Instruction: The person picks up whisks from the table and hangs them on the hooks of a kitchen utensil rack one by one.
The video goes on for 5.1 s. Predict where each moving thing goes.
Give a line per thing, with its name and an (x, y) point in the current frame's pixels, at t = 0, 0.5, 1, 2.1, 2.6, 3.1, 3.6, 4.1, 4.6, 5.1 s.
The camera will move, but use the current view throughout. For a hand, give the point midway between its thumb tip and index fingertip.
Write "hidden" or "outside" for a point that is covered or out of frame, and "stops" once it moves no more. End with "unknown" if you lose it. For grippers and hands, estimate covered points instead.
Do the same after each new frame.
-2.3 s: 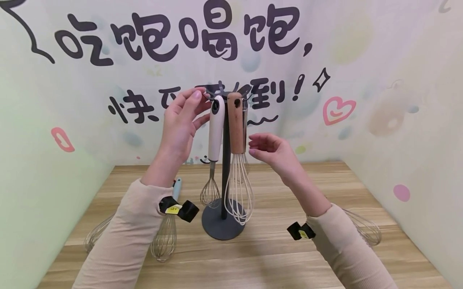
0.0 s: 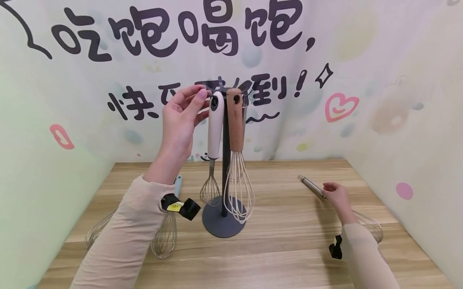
larger steel whisk with hanging loop: (328, 199) (329, 200) (329, 201) (329, 201) (328, 197) (324, 189) (309, 174) (292, 159) (283, 150) (279, 142)
right hand: (322, 188) (325, 193) (322, 197) (322, 197) (321, 193) (315, 183) (302, 167) (286, 153) (278, 146) (276, 138)

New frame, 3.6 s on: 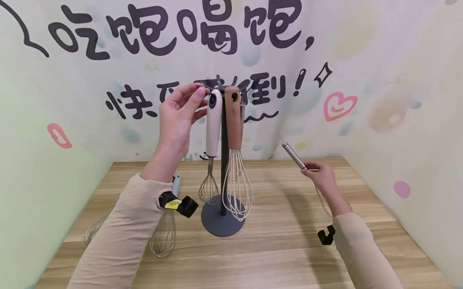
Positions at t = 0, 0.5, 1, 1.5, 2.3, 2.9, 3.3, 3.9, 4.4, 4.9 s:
larger steel whisk with hanging loop: (307, 173) (291, 158) (282, 149) (279, 141) (272, 140) (269, 143) (267, 147) (269, 144) (269, 142) (267, 141)
right hand: (301, 166) (285, 153) (277, 145) (275, 137) (268, 136) (263, 139) (261, 141) (264, 140) (264, 137) (262, 136)

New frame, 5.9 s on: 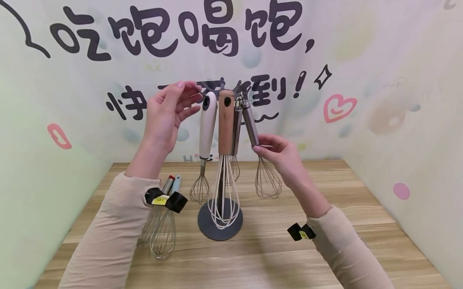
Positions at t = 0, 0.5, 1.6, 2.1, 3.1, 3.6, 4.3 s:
larger steel whisk with hanging loop: (257, 147) (249, 149) (240, 148) stops
light blue handled whisk: (169, 212) (169, 212) (169, 212) (169, 212) (169, 212) (169, 212) (177, 204)
left hand: (189, 85) (189, 86) (186, 91) (181, 102) (176, 151) (173, 178) (175, 190)
right hand: (254, 144) (247, 145) (258, 115) (247, 90) stops

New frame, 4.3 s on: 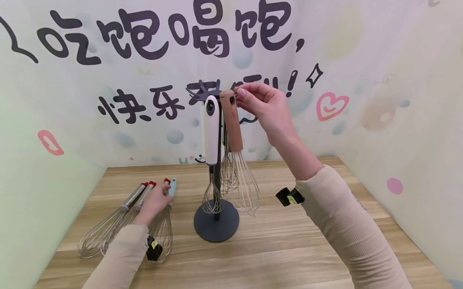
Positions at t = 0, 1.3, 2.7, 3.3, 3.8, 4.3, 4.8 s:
right hand: (237, 91) (241, 90) (230, 93) (227, 100) (228, 104) (234, 101) (238, 87)

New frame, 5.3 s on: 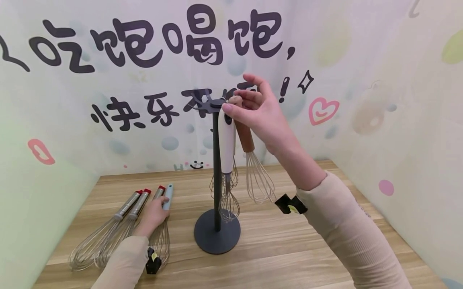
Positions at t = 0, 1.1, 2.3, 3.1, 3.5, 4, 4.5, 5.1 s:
light blue handled whisk: (165, 213) (165, 212) (165, 207) (170, 182) (181, 172) (194, 166) (198, 163) (202, 159)
dark gray utensil rack: (217, 176) (226, 175) (226, 175) (235, 172) (238, 171) (241, 171) stops
left hand: (167, 205) (168, 205) (166, 197) (171, 168) (183, 157) (196, 152) (200, 149) (205, 143)
right hand: (234, 92) (260, 91) (247, 103) (263, 97) (268, 95) (273, 94) (277, 93) (278, 94)

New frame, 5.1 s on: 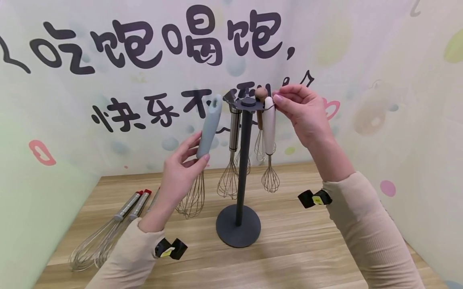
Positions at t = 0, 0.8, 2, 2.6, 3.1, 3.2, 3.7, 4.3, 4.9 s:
light blue handled whisk: (201, 160) (203, 154) (215, 159) (224, 157) stops
left hand: (204, 143) (206, 139) (218, 145) (225, 150) (216, 149) (210, 147) (182, 148) (164, 171) (156, 192)

